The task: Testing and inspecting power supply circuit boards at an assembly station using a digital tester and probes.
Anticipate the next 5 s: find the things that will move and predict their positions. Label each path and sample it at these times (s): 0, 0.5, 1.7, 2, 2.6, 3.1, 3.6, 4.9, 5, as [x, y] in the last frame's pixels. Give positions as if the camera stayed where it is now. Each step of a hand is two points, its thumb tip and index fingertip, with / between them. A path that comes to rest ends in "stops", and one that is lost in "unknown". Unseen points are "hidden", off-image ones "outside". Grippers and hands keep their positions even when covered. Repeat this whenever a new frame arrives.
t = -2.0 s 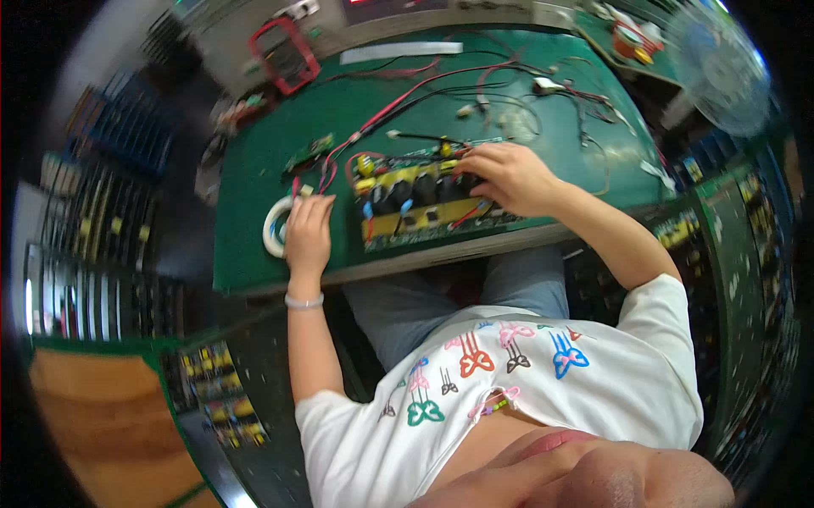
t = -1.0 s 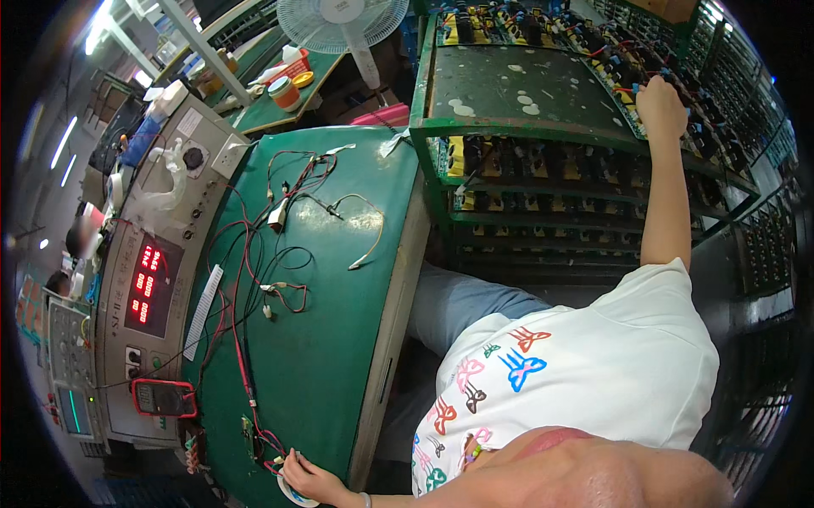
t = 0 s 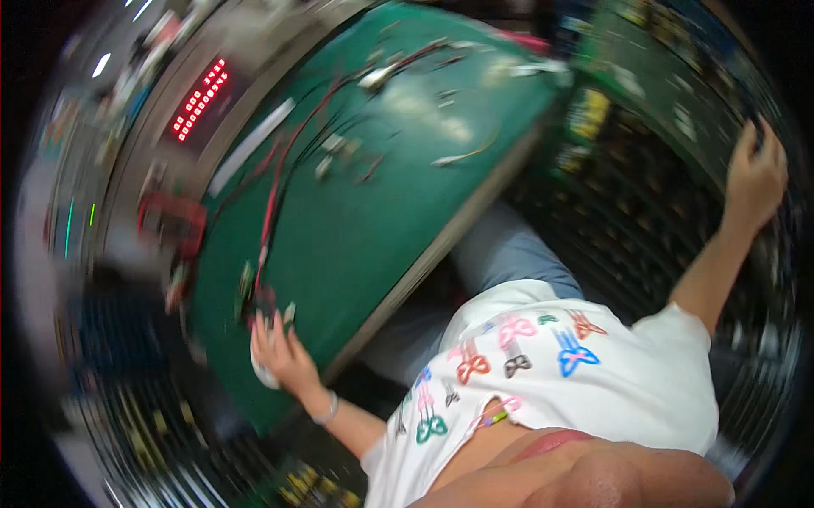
green and yellow power supply board: outside outside outside outside [358, 296] [367, 264] [348, 264] [338, 268] [338, 268]
pink test wires with small plug: [267, 305] [262, 310] [262, 310] [262, 310] [262, 310] [262, 310] [262, 310] [257, 281] [277, 268]
left hand: [289, 331]/[277, 314] [322, 449]/[305, 448] outside [332, 488]/[294, 507] [376, 365]/[359, 316] [334, 325]/[360, 273] [304, 296]/[335, 265] [254, 278]/[254, 266] [280, 268]/[287, 256]
right hand: [745, 122]/[756, 112] [407, 247]/[394, 253] [397, 259]/[390, 265] [403, 248]/[394, 253] [443, 213]/[435, 211] [450, 203]/[440, 200] [394, 210]/[365, 203] [337, 233]/[317, 228] [333, 233]/[317, 227]

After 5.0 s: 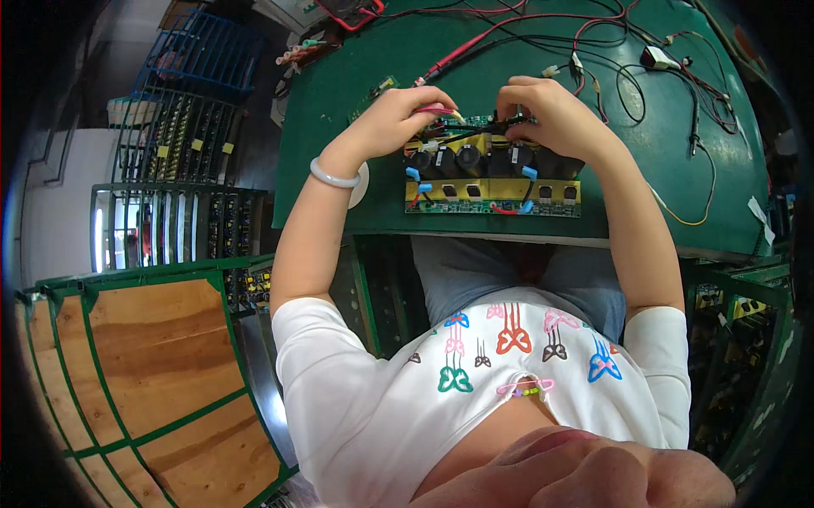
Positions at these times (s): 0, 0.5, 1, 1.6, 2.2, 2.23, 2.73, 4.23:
pink test wires with small plug: [432, 110] [427, 97] [439, 127] [392, 117] [403, 118] [404, 118] [395, 112] [411, 118]
test cable with white connector: [549, 72] [549, 72] hidden hidden hidden hidden hidden [578, 44]
left hand: [436, 113]/[450, 108] [432, 108]/[444, 114] [453, 133]/[455, 124] [483, 128]/[485, 119] [481, 126]/[485, 124] [481, 126]/[485, 124] [486, 128]/[486, 124] [563, 69]/[557, 85]
right hand: [515, 133]/[506, 114] [527, 107]/[525, 111] [531, 84]/[539, 106] [534, 86]/[540, 106] [539, 86]/[544, 104] [538, 87]/[544, 104] [542, 120]/[533, 104] [617, 38]/[611, 40]

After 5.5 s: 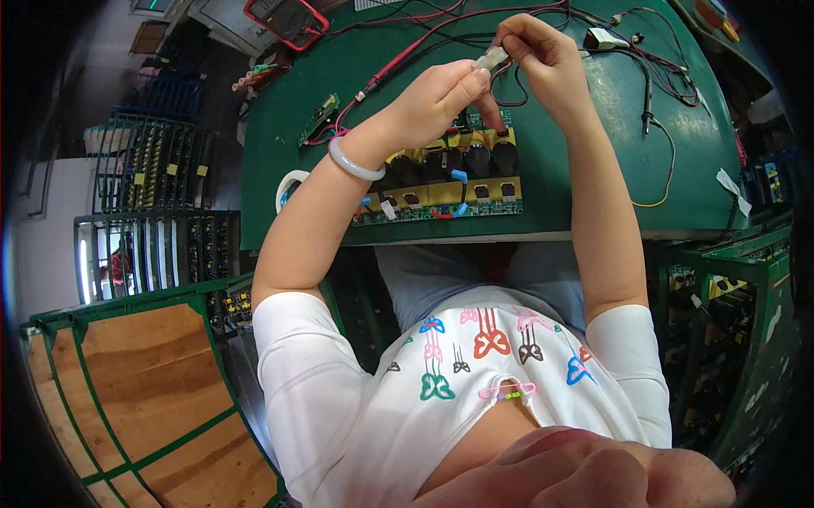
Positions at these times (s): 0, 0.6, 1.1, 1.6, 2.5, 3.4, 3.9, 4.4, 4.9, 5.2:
test cable with white connector: [496, 57] [484, 45] [504, 42] stops
oscilloscope probe with yellow ground lead: [647, 107] [647, 107] [651, 106] [653, 105] [653, 157] [569, 202] [560, 211] [552, 215] [553, 223] [578, 222]
left hand: [488, 74]/[490, 106] [485, 65]/[491, 83] [396, 115]/[403, 93] [492, 293]/[507, 285] [516, 280]/[527, 277] [461, 230]/[460, 229] [461, 236]/[470, 224] [467, 242]/[474, 223] stops
right hand: [506, 40]/[498, 38] [493, 41]/[490, 40] [598, 24]/[601, 12] [626, 49]/[640, 34] [657, 139]/[645, 138] [525, 209]/[527, 198] [521, 214]/[519, 204] [516, 211]/[511, 204] [525, 217]/[524, 214] [541, 209]/[542, 207]

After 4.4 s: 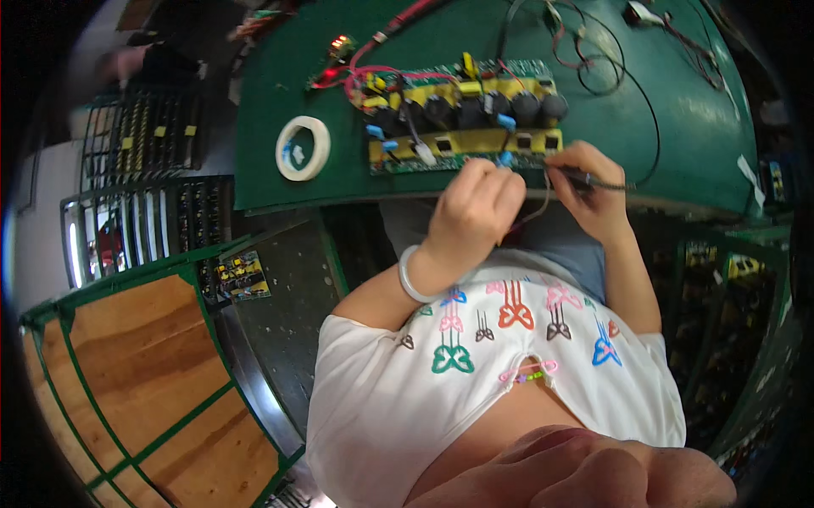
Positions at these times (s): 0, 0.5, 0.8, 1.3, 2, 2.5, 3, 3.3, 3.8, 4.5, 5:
oscilloscope probe with yellow ground lead: [585, 179] [587, 188] [611, 189] [602, 189] [635, 104] [589, 41] [580, 40] [584, 46] [574, 43] [556, 42] [556, 49]
left hand: [503, 200]/[514, 180] [511, 206]/[517, 187] [506, 205]/[515, 184] [503, 196]/[515, 178] [508, 202]/[512, 196] [505, 199]/[513, 188] [502, 197]/[512, 187] [506, 204]/[511, 198] [507, 202]/[513, 193] [507, 194]/[512, 188] [510, 204]/[510, 197]
right hand: [553, 171]/[551, 163] [562, 178]/[564, 174] [580, 171]/[582, 169] [573, 173]/[575, 168] [626, 96]/[619, 94] [571, 40]/[570, 52] [557, 48]/[564, 58] [562, 52]/[571, 63] [544, 51]/[548, 56] [528, 58]/[534, 63] [531, 61]/[538, 66]

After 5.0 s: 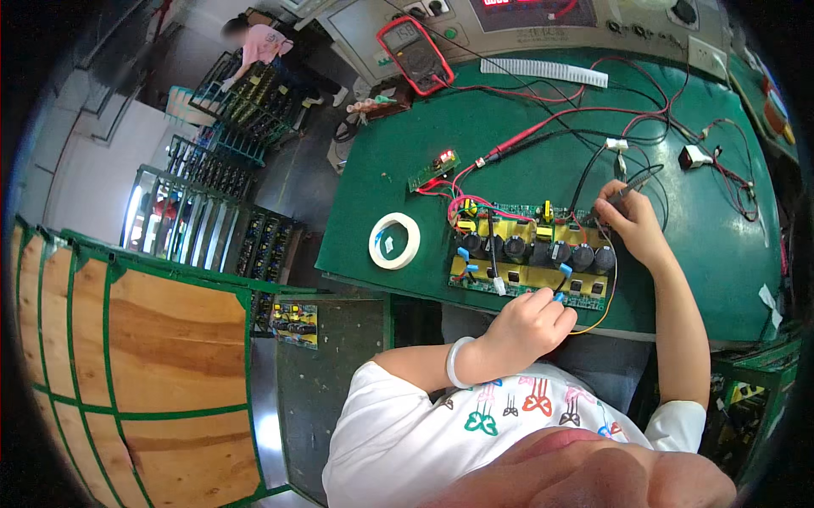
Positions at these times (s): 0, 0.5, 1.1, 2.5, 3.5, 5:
pink test wires with small plug: [466, 201] [466, 201] [466, 201] [461, 184] [453, 185] [461, 175]
test cable with white connector: [621, 145] [621, 145] [621, 145] [627, 140] [628, 163] hidden
oscilloscope probe with yellow ground lead: [619, 196] [632, 193] [708, 181] [676, 215] [676, 215] hidden
black and white wired switch: [693, 157] [693, 157] [693, 157] [693, 157] [658, 137] [669, 170]
left hand: [554, 328]/[556, 323] [560, 322]/[559, 320] [638, 332]/[654, 321] [529, 212]/[540, 198] [442, 207]/[444, 203] [460, 211]/[460, 207]
right hand: [598, 203]/[603, 208] [611, 191]/[613, 196] [699, 160]/[714, 154] [624, 134]/[625, 127] [650, 139]/[651, 127] [651, 164]/[651, 154]

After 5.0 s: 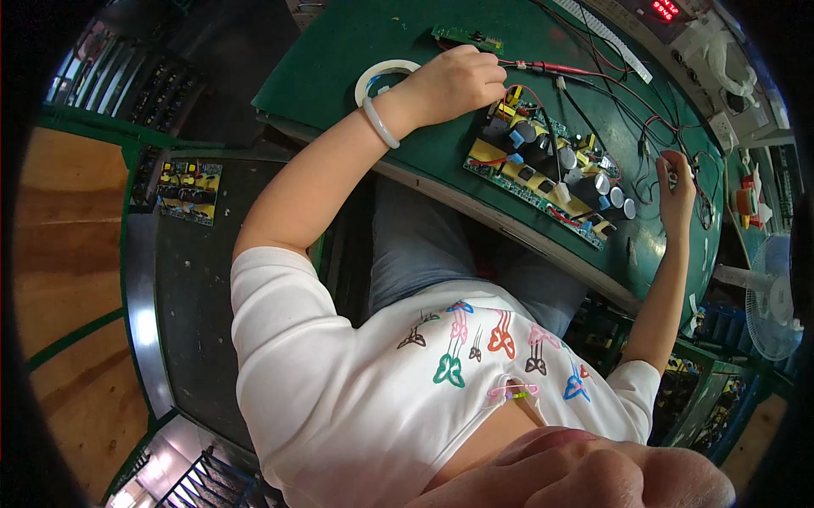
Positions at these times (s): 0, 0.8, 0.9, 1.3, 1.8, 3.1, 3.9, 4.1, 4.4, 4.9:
right hand: [663, 162]/[665, 155] [663, 164]/[666, 156] [663, 163]/[666, 156] [663, 161]/[666, 154] [667, 165]/[670, 158] [680, 184]/[682, 173] [681, 189]/[684, 178] stops

